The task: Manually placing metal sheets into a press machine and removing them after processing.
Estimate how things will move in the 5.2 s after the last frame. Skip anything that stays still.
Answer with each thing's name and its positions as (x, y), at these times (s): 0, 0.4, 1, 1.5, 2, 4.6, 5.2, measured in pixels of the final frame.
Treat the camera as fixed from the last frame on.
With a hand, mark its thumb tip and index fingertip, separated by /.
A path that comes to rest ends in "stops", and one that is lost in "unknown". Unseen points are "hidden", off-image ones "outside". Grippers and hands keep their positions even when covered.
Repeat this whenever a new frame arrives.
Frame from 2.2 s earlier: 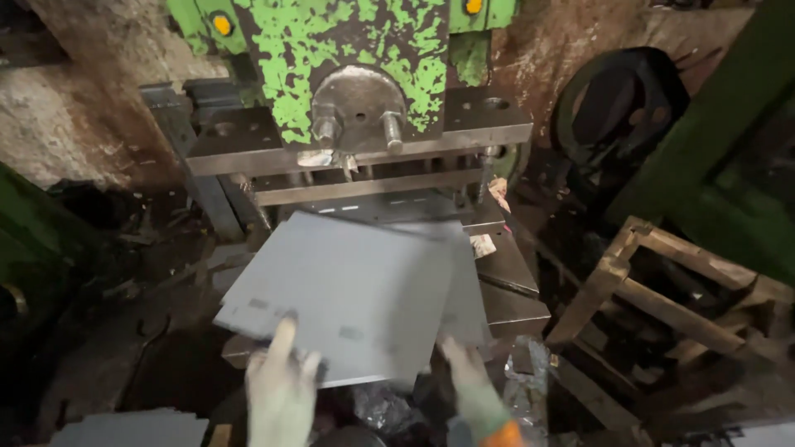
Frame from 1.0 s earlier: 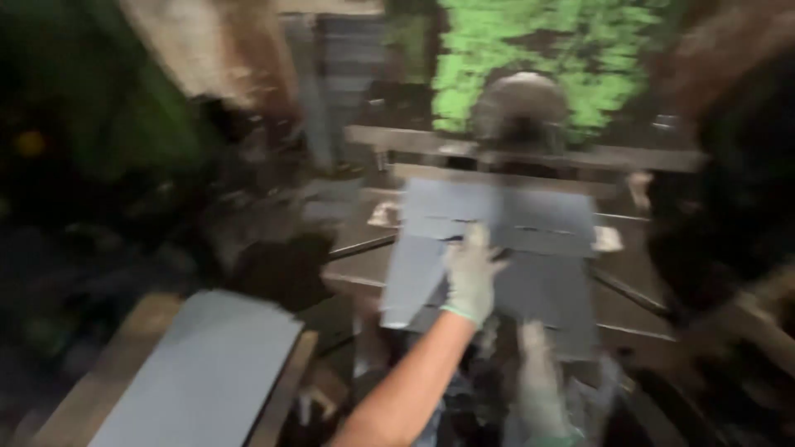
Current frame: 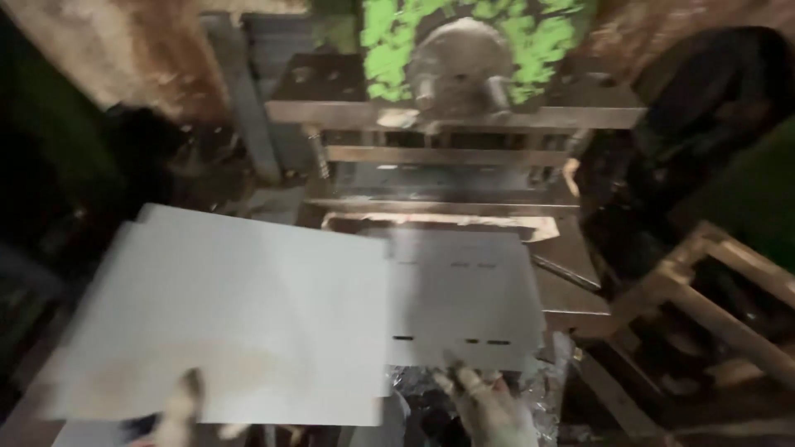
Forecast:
gray metal sheet: (307, 328) (461, 222) (466, 225) (462, 228) (456, 224) (473, 372) (436, 222)
gray metal sheet: hidden (195, 388) (195, 388) (195, 388) outside (459, 227) (471, 327)
right hand: (473, 381)/(471, 362) (475, 372)/(462, 364) (485, 379)/(467, 381) (520, 272)/(503, 253) (485, 246)/(474, 238) (537, 426)/(516, 402) (506, 352)/(490, 346)

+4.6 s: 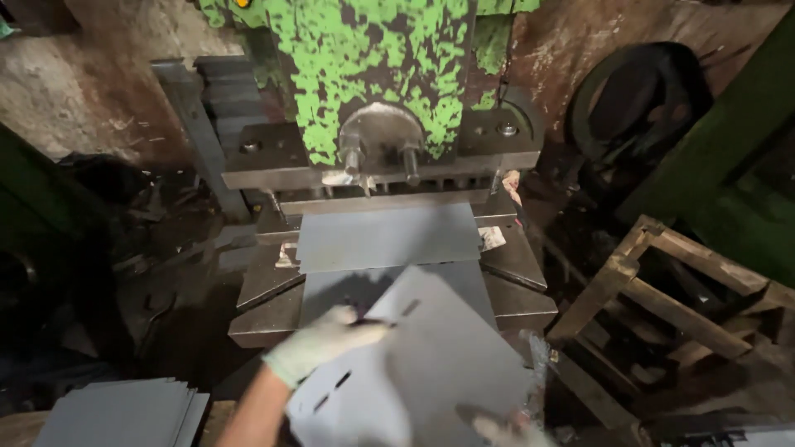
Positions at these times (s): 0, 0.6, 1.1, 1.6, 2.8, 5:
gray metal sheet: (416, 366) (370, 235) (398, 223) (400, 230) (400, 230) hidden
gray metal sheet: (389, 237) (411, 326) (416, 346) (421, 366) (400, 224) hidden
gray metal sheet: (114, 416) (114, 416) (114, 416) (114, 416) (114, 416) outside
left hand: (375, 318)/(373, 332) (342, 262)/(345, 271) (383, 245)/(374, 253) (387, 275)/(382, 283) (382, 245)/(387, 244) outside
right hand: (481, 408)/(466, 391) (448, 345)/(438, 343) unknown

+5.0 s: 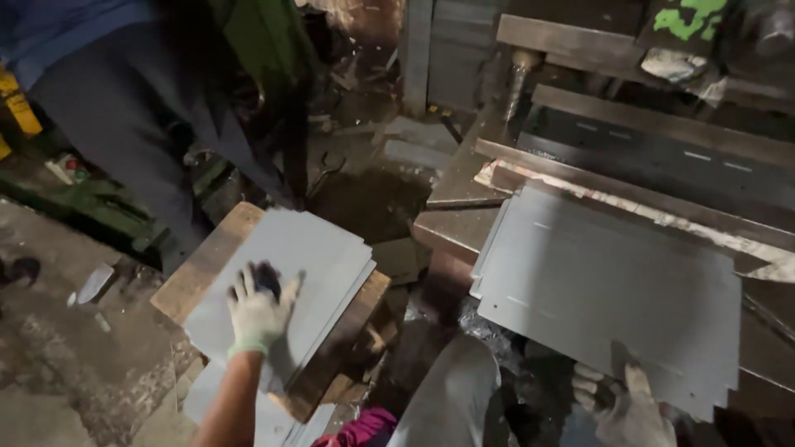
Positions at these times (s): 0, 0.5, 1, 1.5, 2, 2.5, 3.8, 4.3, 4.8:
gray metal sheet: (280, 288) (270, 317) (419, 276) (647, 213) (652, 206) (642, 225) (600, 346) (560, 344) (546, 367)
gray metal sheet: hidden hidden (345, 260) (345, 260) (345, 260) (345, 260) (618, 205) (650, 209) (651, 216)
left hand: (297, 295)/(269, 268) (347, 370)/(323, 326) unknown

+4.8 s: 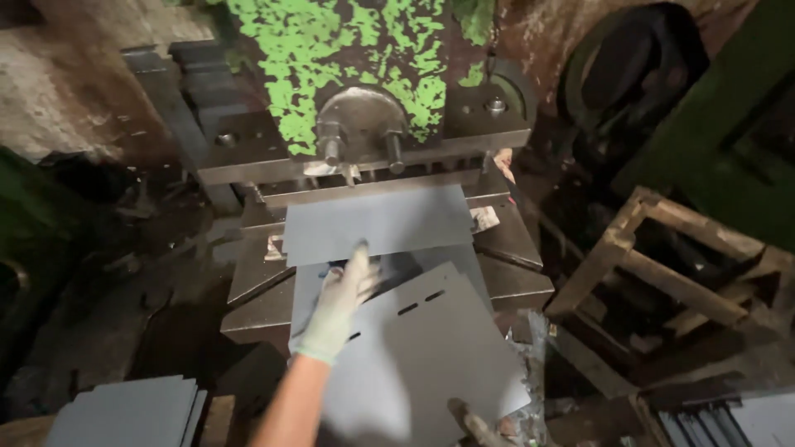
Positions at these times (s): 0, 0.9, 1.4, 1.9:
gray metal sheet: (416, 366) (368, 204) stops
gray metal sheet: (378, 225) hidden hidden (392, 344)
left hand: (355, 255)/(367, 268) (362, 226)/(358, 229) (363, 224)/(361, 230) (352, 307)/(346, 320)

